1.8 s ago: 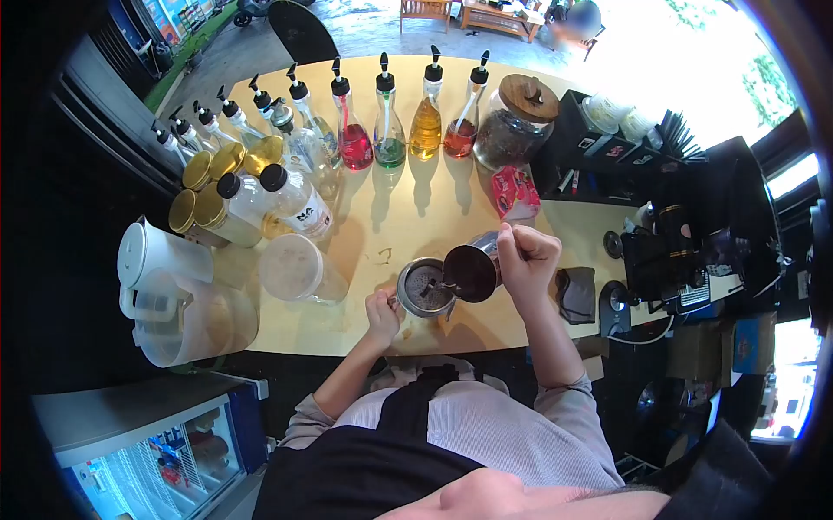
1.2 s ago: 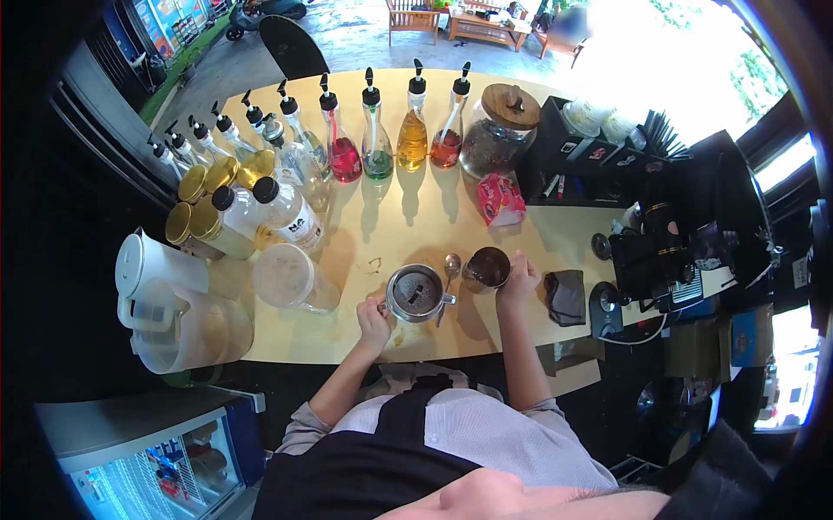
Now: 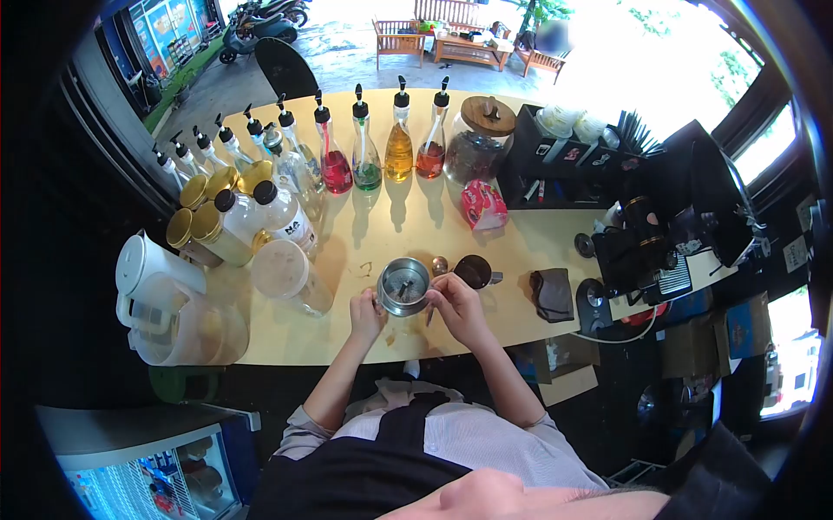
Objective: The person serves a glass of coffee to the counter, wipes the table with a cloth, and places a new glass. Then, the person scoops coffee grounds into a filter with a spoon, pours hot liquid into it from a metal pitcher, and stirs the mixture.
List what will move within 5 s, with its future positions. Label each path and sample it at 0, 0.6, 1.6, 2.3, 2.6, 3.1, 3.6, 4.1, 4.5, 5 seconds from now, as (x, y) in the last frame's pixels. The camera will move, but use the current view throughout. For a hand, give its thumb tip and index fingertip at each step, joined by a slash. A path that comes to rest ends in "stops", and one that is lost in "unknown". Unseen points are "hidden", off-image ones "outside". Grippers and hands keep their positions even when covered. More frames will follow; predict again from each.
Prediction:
metal coffee filter: (405, 285) (403, 270) (403, 257) (469, 258) (477, 264) stops
glass mug of coffee: (401, 313) (401, 313) (401, 313) (401, 313) (401, 313) (401, 313) (399, 302) (406, 310) (491, 392) (594, 507)
left hand: (368, 287)/(378, 306) (365, 286)/(386, 300) (368, 285)/(377, 307) (368, 284)/(378, 306) (369, 284)/(377, 305) (369, 285)/(378, 305) (368, 285)/(377, 305) (369, 293)/(377, 315) (441, 360)/(436, 387) (562, 473)/(541, 489)
right hand: (429, 295)/(435, 294) (432, 282)/(434, 285) (431, 273)/(433, 277) (485, 274)/(482, 280) (493, 280)/(490, 289) (492, 281)/(494, 284) (397, 316)/(428, 287) (389, 320)/(417, 284) (452, 393)/(489, 361) (560, 496)/(591, 482)

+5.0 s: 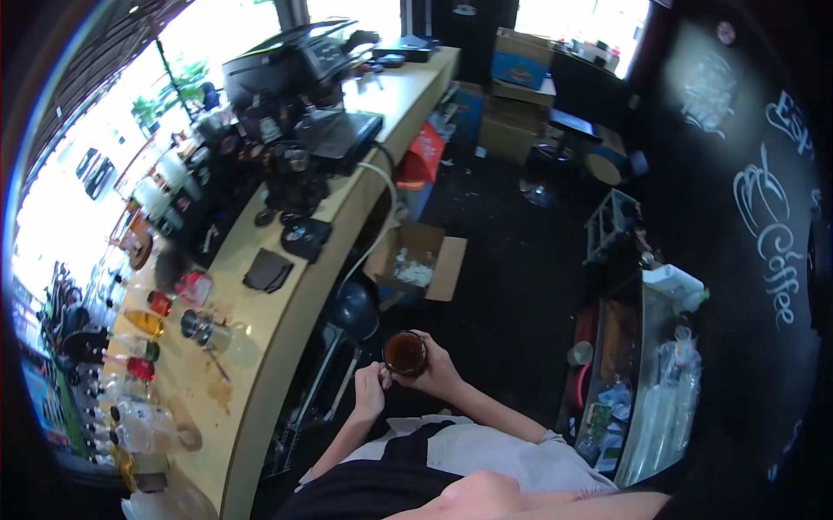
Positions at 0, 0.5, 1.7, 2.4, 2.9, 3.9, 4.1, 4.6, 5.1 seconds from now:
glass mug of coffee: (405, 354) (505, 296) (539, 139) (524, 112) (476, 88) (398, 74) (390, 75) (374, 76) (357, 78)
left hand: (371, 359)/(383, 387) (477, 293)/(477, 317) (525, 137)/(527, 150) (513, 112)/(519, 121) (466, 91)/(472, 97) (395, 75)/(404, 80) (389, 76)/(397, 79) (374, 75)/(382, 78) (360, 73)/(368, 76)
right hand: (394, 375)/(407, 333) (492, 309)/(513, 277) (535, 142)/(543, 129) (525, 113)/(524, 103) (476, 88)/(474, 79) (406, 70)/(396, 65) (399, 72)/(388, 66) (383, 73)/(370, 68) (368, 77)/(362, 76)

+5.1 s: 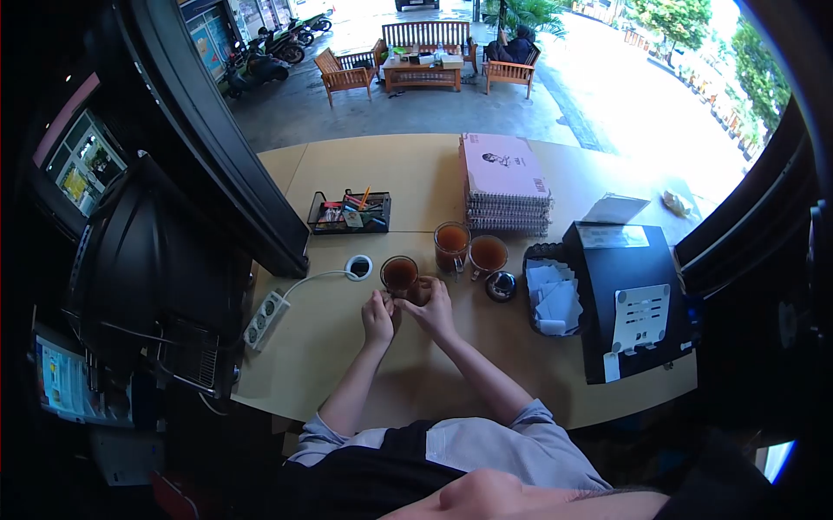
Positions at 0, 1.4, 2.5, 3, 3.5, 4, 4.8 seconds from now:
glass mug of coffee: (400, 277) (416, 250) (416, 250) (416, 250) hidden hidden hidden
left hand: (374, 289)/(386, 309) (386, 273)/(403, 275) outside outside outside outside outside
right hand: (398, 304)/(423, 280) (424, 294)/(429, 286) outside outside outside outside outside

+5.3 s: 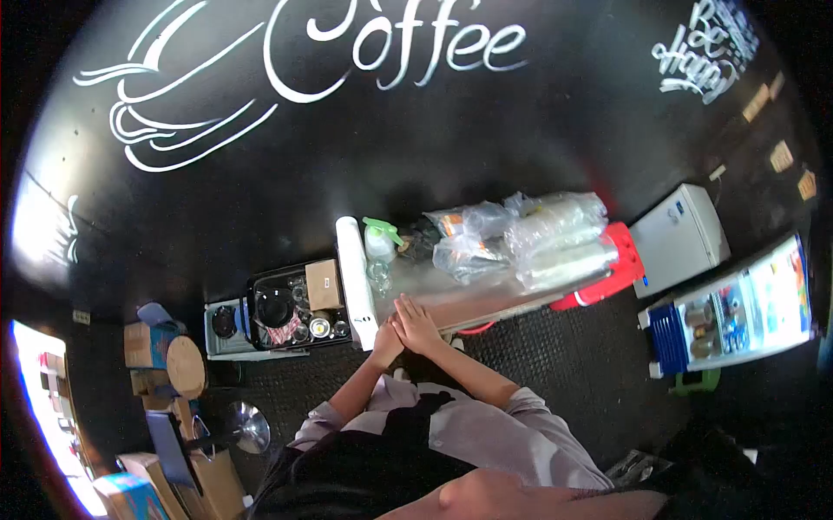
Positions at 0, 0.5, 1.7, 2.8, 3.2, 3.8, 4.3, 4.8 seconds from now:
empty glass mug: (380, 277) (377, 280) (447, 316) (623, 465) (636, 493) (671, 499) outside outside
left hand: (409, 327)/(405, 316) (387, 306)/(397, 303) (427, 292)/(423, 309) (647, 449)/(631, 455) (661, 480)/(648, 484) (691, 489)/(686, 488) (694, 518)/(691, 518) outside
right hand: (395, 323)/(399, 299) (382, 286)/(367, 254) (437, 334)/(463, 305) (631, 464)/(640, 472) (646, 489)/(649, 500) (682, 492)/(679, 505) outside outside

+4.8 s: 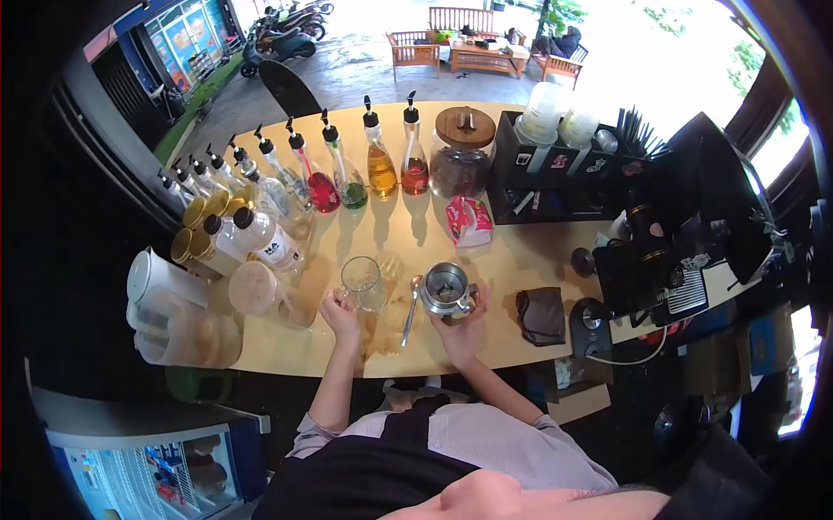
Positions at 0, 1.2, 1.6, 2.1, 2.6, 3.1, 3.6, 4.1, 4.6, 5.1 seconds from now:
metal pitcher: (450, 309) (444, 280) stops
metal coffee filter: (445, 286) (452, 258) stops
empty glass mug: (363, 282) (367, 258) stops
metal spoon: (411, 307) (414, 300) (404, 298) (350, 316) (337, 312) (326, 325) (313, 338) (319, 322) (346, 321) (376, 310)
dark brown cloth: (540, 315) (539, 313) (484, 336) (413, 303) (426, 329) (370, 338) (344, 317) (386, 328) (467, 341) (417, 352)
left hand: (326, 289)/(338, 302) (411, 312)/(395, 317) (401, 312)/(393, 316) (342, 333)/(344, 336) (327, 327)/(331, 337) (318, 342)/(324, 349) (306, 356)/(311, 362) (310, 337)/(313, 348) (334, 335)/(337, 340) (365, 322)/(365, 332)
right hand: (430, 313)/(483, 289) (514, 308)/(547, 294) (469, 351)/(476, 321) (394, 317)/(398, 287) (414, 351)/(408, 320) (357, 363)/(346, 331) (337, 336)/(325, 311) (368, 347)/(363, 316) (450, 365)/(444, 334) (420, 381)/(401, 353)

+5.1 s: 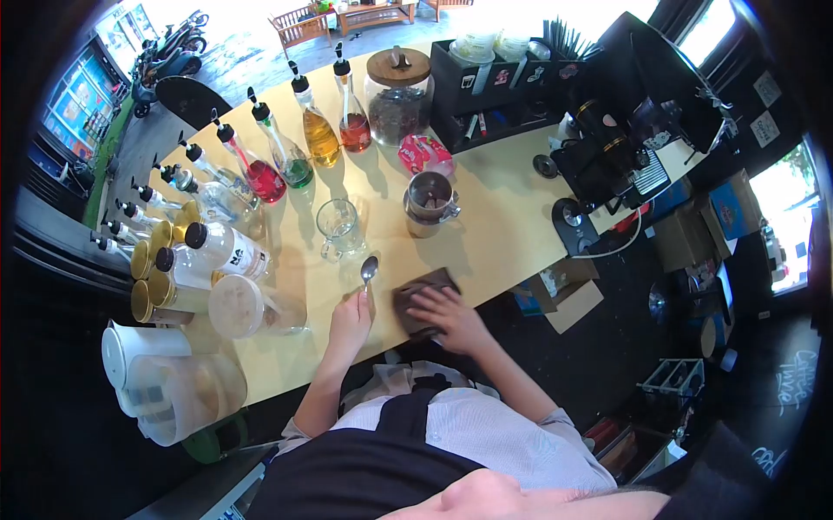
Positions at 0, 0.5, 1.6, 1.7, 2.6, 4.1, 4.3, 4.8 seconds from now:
metal coffee filter: (429, 195) (429, 195) (429, 195) (429, 195) (427, 199) (369, 272) stops
empty glass mug: (340, 226) (340, 226) (340, 226) (337, 227) (370, 267) hidden (355, 299) (355, 299)
metal spoon: (368, 277) (395, 265) (422, 265) stops
dark brown cloth: (427, 303) (518, 221) stops
clear plastic container with lid: (252, 308) (252, 308) (252, 308) (252, 308) (252, 308) (248, 308) (225, 316) (225, 323)
left hand: (363, 293)/(366, 304) (390, 279)/(397, 298) (314, 265)/(327, 267) (310, 261)/(326, 259) (338, 286)/(352, 299) (272, 341)/(261, 334) (287, 330)/(260, 309) (283, 329)/(265, 308)
right hand: (440, 331)/(412, 310) (494, 241)/(502, 214) (428, 259)/(434, 260) (439, 257)/(446, 252) (420, 219)/(446, 173) (330, 341)/(322, 314) (247, 350)/(220, 305) (225, 348)/(217, 283)

